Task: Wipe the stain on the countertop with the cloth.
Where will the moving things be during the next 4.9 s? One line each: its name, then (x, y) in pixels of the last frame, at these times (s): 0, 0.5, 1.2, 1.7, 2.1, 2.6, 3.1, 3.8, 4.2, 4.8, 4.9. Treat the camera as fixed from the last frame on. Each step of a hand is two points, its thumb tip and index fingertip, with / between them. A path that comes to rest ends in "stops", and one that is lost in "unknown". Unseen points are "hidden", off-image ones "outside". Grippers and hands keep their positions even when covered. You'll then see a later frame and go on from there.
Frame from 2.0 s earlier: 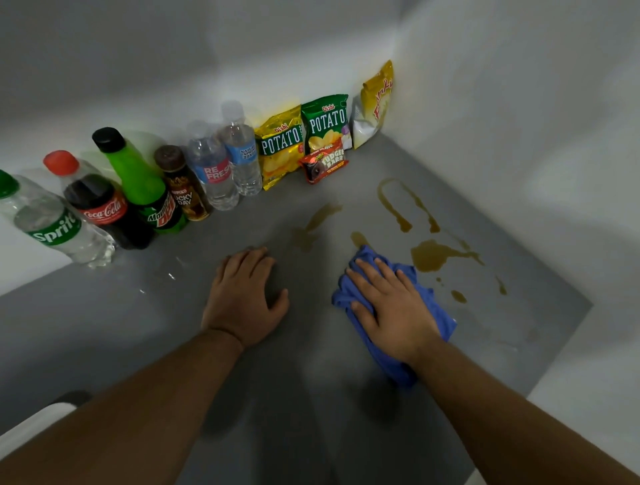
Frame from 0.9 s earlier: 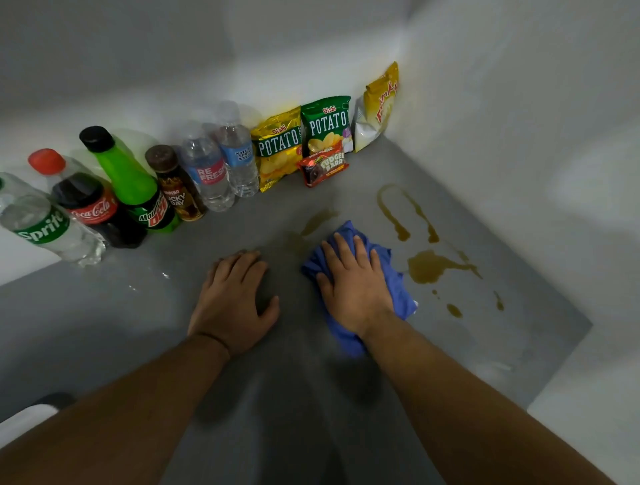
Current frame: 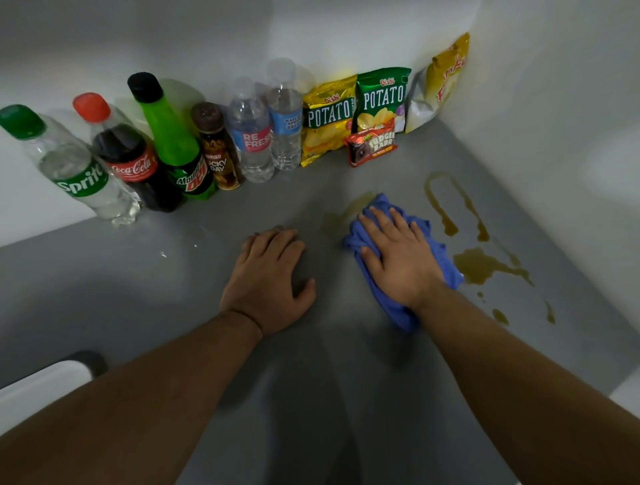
blue cloth: (402, 258) (405, 259) (385, 221) (357, 226) (354, 225) (351, 230) (336, 237) (335, 315) (387, 329) (444, 384) (442, 413)
left hand: (310, 282)/(297, 248) (309, 281)/(295, 248) (310, 281)/(297, 247) (309, 282)/(295, 249) (303, 279)/(288, 250) (234, 285)/(225, 264) (223, 299)/(218, 276) (228, 301)/(220, 277) (234, 304)/(224, 273) (325, 349)/(324, 309) (345, 355)/(346, 317)
right hand: (365, 245)/(365, 215) (371, 247)/(367, 219) (352, 204)/(358, 179) (321, 217)/(322, 191) (318, 215)/(318, 187) (314, 220)/(313, 192) (298, 227)/(297, 197) (293, 307)/(292, 270) (348, 312)/(350, 275) (408, 351)/(421, 313) (399, 386)/(404, 342)

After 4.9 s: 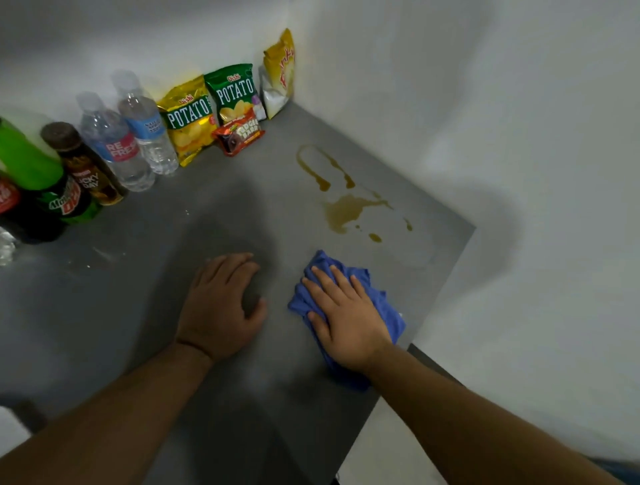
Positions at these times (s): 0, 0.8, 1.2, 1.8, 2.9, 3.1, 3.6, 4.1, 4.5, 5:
blue cloth: (347, 316) (393, 312) (399, 316) (417, 285) (431, 259) (420, 256) (433, 240) (434, 229) (432, 239) (405, 227)
left hand: (258, 300)/(253, 273) (291, 312)/(283, 289) (324, 286)/(317, 264) (331, 280)/(321, 257) (332, 279)/(320, 255) (332, 278)/(319, 255) (332, 278)/(320, 255) (332, 278)/(321, 255) (332, 278)/(321, 255) (304, 241)/(293, 221)
right hand: (311, 310)/(308, 278) (364, 311)/(355, 280) (383, 324)/(374, 292) (401, 286)/(396, 258) (413, 264)/(404, 239) (386, 244)/(387, 221) (404, 228)/(405, 207) (404, 220)/(403, 199) (405, 239)/(393, 218) (378, 227)/(368, 206)

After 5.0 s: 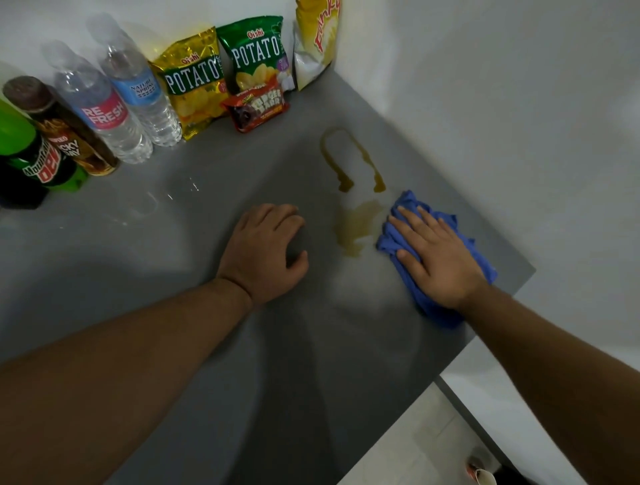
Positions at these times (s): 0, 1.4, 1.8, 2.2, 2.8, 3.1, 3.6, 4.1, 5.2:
blue cloth: (436, 257) (414, 219) (406, 242) (364, 248) (364, 245) (375, 217) (375, 227) (384, 223) (387, 188)
left hand: (301, 254)/(295, 226) (295, 245)/(286, 216) (294, 245)/(285, 216) (290, 246)/(286, 215) (281, 246)/(282, 214) (282, 246)/(283, 216) (272, 222)/(276, 201) (273, 194)/(270, 175) (274, 194)/(270, 174)
right hand: (399, 251)/(394, 220) (382, 202)/(389, 177) (372, 238)/(363, 211) (326, 240)/(325, 210) (328, 242)/(323, 210) (340, 206)/(345, 177) (344, 214)/(352, 181) (345, 223)/(360, 178) (360, 188)/(351, 159)

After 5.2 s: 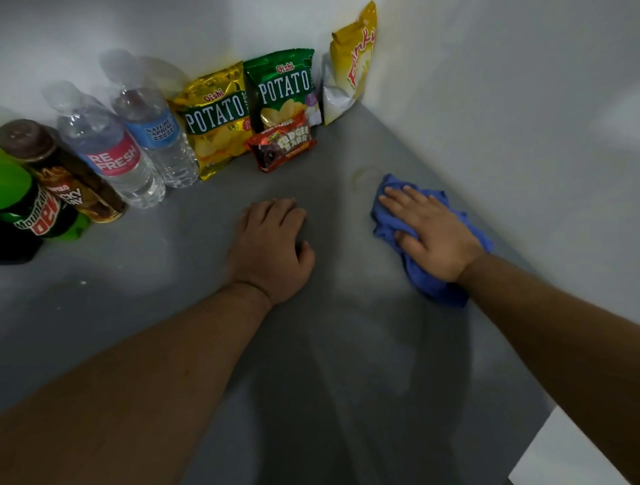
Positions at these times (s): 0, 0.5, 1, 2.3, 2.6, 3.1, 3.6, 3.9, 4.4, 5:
blue cloth: (430, 238) (404, 224) (373, 219) (411, 201) (468, 265) (553, 349) (490, 432) outside outside outside
left hand: (303, 245)/(297, 220) (301, 244)/(295, 218) (300, 244)/(296, 219) (304, 244)/(298, 218) (306, 247)/(298, 220) (319, 345)/(314, 312) outside outside outside outside
right hand: (398, 237)/(386, 202) (372, 226)/(358, 195) (337, 219)/(327, 186) (376, 188)/(372, 162) (431, 250)/(424, 218) (520, 334)/(508, 291) (448, 423)/(437, 359) outside/(342, 454) outside outside

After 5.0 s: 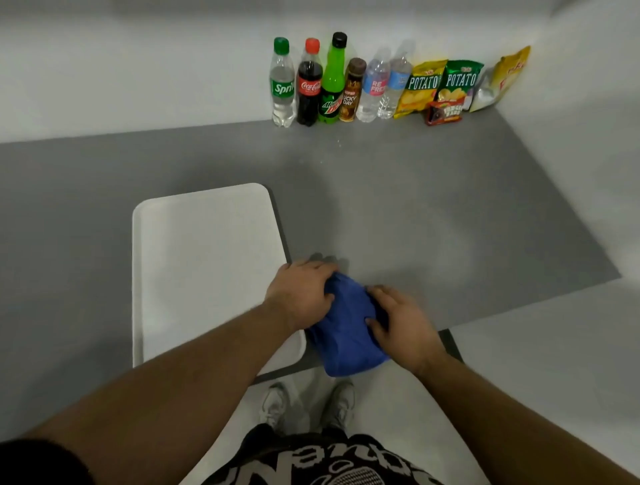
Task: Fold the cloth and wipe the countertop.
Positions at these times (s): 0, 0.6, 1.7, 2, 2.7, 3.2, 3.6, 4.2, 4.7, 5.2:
blue cloth: (347, 325) (378, 251) (367, 303) (351, 259) (327, 167) (331, 153) (396, 146) (349, 183) (430, 196) (374, 232)
left hand: (329, 292)/(334, 272) (335, 249)/(340, 249) (353, 340)/(345, 301) (338, 291)/(330, 257) (287, 172)/(291, 153) (280, 174)/(277, 155) (282, 175)/(280, 158) (297, 194)/(295, 183) (306, 239)/(307, 225) (303, 241)/(305, 227)
right hand: (368, 320)/(367, 293) (403, 263)/(395, 231) (359, 357)/(353, 313) (348, 290)/(338, 260) (312, 181)/(313, 164) (320, 166)/(309, 147) (387, 155)/(385, 137) (333, 194)/(328, 170) (414, 198)/(422, 182) (366, 254)/(364, 230)

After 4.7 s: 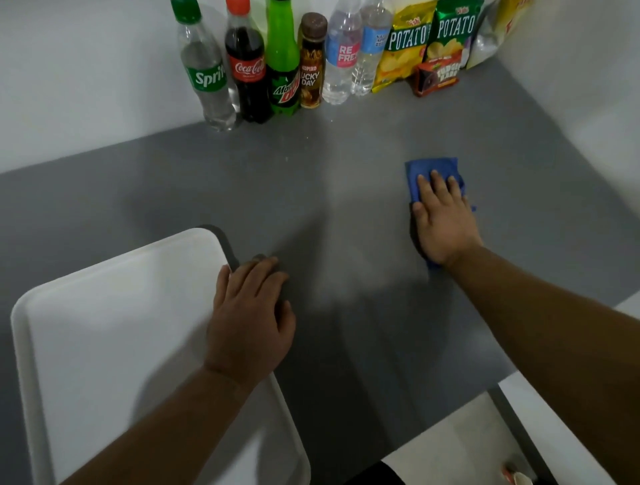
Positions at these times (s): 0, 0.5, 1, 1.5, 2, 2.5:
blue cloth: (438, 200) (375, 269) (407, 312) (388, 428) (402, 445) outside
left hand: (284, 302)/(281, 277) (279, 308)/(279, 281) (288, 349)/(287, 318) (357, 396)/(363, 349) (353, 443)/(355, 429) outside
right hand: (418, 206)/(423, 181) (368, 302)/(361, 267) (392, 348)/(386, 306) (400, 438)/(381, 393) (425, 431)/(441, 429) (313, 453)/(295, 414)

